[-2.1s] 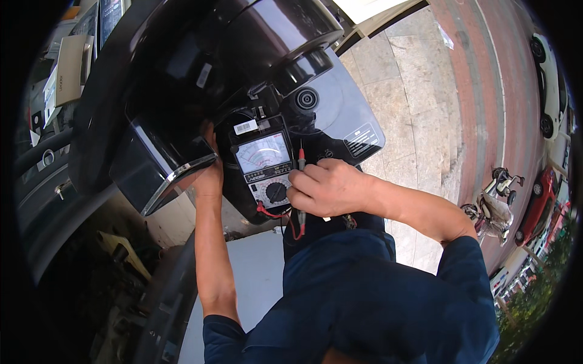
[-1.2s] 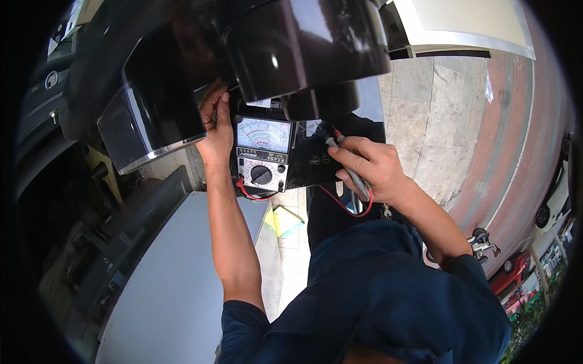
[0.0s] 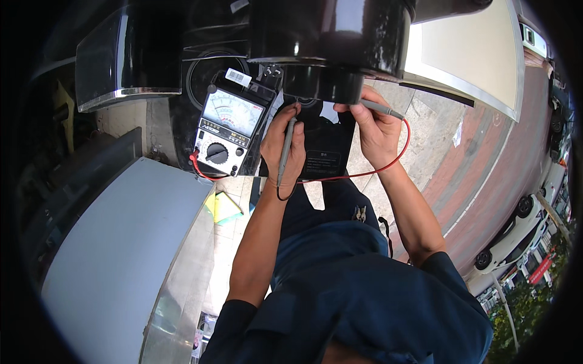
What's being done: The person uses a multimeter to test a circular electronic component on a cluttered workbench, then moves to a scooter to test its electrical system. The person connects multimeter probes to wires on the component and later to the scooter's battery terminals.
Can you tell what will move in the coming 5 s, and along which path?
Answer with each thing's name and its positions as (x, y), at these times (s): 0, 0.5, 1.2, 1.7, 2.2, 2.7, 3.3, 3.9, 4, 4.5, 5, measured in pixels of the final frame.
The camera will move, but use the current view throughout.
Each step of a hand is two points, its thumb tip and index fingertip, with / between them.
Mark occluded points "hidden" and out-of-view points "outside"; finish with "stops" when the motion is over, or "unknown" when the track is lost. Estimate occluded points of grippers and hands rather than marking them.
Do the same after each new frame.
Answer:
grey test probe with red lead: (376, 107) (379, 87) (353, 93) (375, 103) (372, 106) (368, 108) hidden hidden hidden hidden hidden
grey test probe with black lead: (287, 145) (284, 145) (291, 143) (300, 140) (308, 138) (314, 137) (314, 136) (318, 137) (319, 136) (317, 136) (311, 136)
left hand: (302, 122)/(293, 111) (300, 118)/(289, 110) (307, 116)/(295, 111) (306, 116)/(297, 109) (305, 115)/(300, 104) (308, 118)/(302, 107) (307, 119)/(300, 110) (312, 122)/(303, 111) (313, 120)/(303, 110) (312, 119)/(302, 111) (310, 110)/(301, 103)
right hand: (352, 105)/(345, 94) (335, 94)/(331, 82) (328, 98)/(326, 91) (329, 101)/(329, 93) (325, 105)/(327, 94) (323, 106)/(326, 95) (332, 107)/(330, 103) (331, 98)/(327, 90) (330, 97)/(326, 88) (328, 103)/(330, 73) (328, 109)/(321, 87)

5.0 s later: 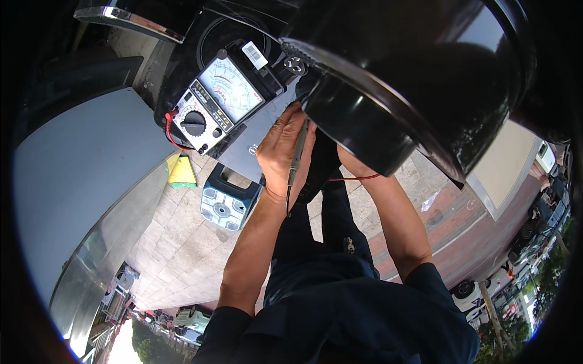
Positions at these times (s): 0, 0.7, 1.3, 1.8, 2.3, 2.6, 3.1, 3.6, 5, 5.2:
grey test probe with red lead: hidden hidden (352, 138) (358, 144) (367, 145) (374, 145) (385, 145) (385, 145) hidden hidden
left hand: (310, 124)/(305, 113) (308, 135)/(302, 125) (311, 130)/(303, 119) (309, 128)/(302, 118) (309, 129)/(303, 117) (310, 132)/(302, 117) (303, 133)/(301, 127) (303, 132)/(301, 131) (308, 126)/(302, 118) (309, 127)/(303, 117)
right hand: (328, 131)/(334, 107) (335, 116)/(330, 104) (334, 130)/(331, 119) (334, 131)/(333, 128) (338, 125)/(337, 121) (344, 123)/(339, 118) (338, 121)/(340, 113) (339, 121)/(342, 112) (329, 106)/(326, 95) (328, 105)/(325, 93)

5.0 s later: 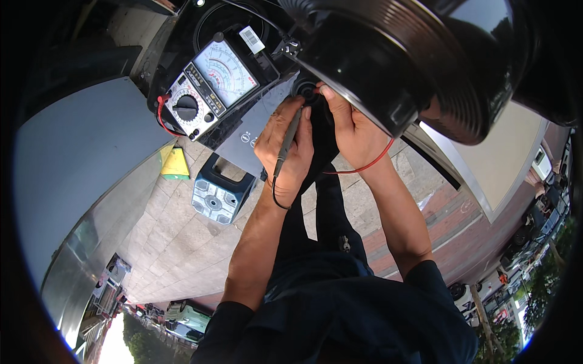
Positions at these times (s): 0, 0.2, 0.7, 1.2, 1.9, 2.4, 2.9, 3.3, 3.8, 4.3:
grey test probe with red lead: hidden hidden (357, 115) (358, 113) (328, 95) (346, 96) (353, 95) (358, 108) (359, 102) (356, 103)
grey test probe with black lead: (289, 137) (289, 138) (304, 142) (309, 143) (297, 142) (287, 139) (294, 138) (300, 163) (292, 155) (290, 153)
left hand: (304, 115)/(298, 105) (305, 115)/(299, 104) (309, 120)/(303, 106) (311, 121)/(304, 107) (310, 117)/(300, 106) (307, 112)/(298, 104) (308, 112)/(301, 103) (310, 125)/(304, 115) (307, 125)/(298, 115) (304, 124)/(296, 112)
right hand: (326, 93)/(323, 83) (326, 92)/(323, 81) (335, 110)/(332, 99) (337, 109)/(335, 97) (333, 103)/(328, 88) (327, 98)/(324, 86) (329, 96)/(329, 89) (332, 104)/(330, 96) (336, 104)/(332, 102) (332, 104)/(328, 99)

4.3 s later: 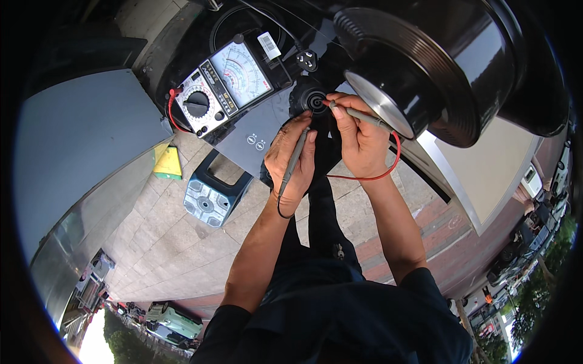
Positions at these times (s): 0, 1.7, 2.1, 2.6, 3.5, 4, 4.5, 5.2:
left hand: (309, 131)/(303, 119) (311, 133)/(305, 124) (312, 133)/(304, 124) (311, 134)/(304, 125) (311, 135)/(305, 127) (304, 141)/(300, 135) (312, 136)/(305, 128) (309, 136)/(305, 127)
right hand: (338, 114)/(335, 109) (342, 117)/(339, 108) (341, 118)/(337, 108) (353, 126)/(348, 115) (356, 126)/(352, 107) (341, 142)/(345, 120) (355, 125)/(351, 113) (355, 124)/(352, 112)

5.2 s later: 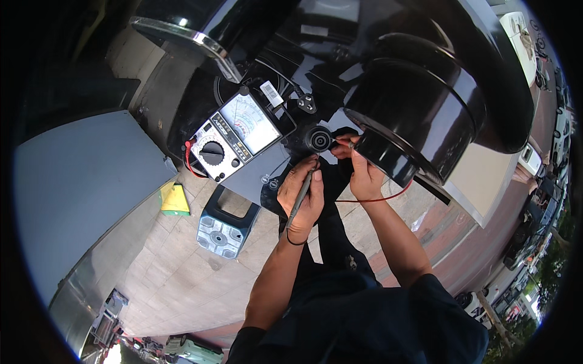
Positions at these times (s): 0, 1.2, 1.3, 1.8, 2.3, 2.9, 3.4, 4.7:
grey test probe with black lead: (301, 196) (270, 188) (268, 181) (270, 172) (266, 167) (266, 167) (265, 170) (246, 147)
left hand: (315, 170)/(311, 162) (295, 169)/(293, 162) (295, 162)/(292, 154) (298, 162)/(296, 155) (297, 156)/(295, 150) (297, 156)/(294, 150) (294, 156)/(293, 153) (293, 160)/(290, 148)
right hand: (353, 151)/(349, 140) (342, 160)/(335, 152) (344, 159)/(338, 148) (347, 162)/(342, 153) (346, 164)/(341, 155) (344, 167)/(339, 157) (341, 167)/(336, 157) (339, 160)/(335, 157)

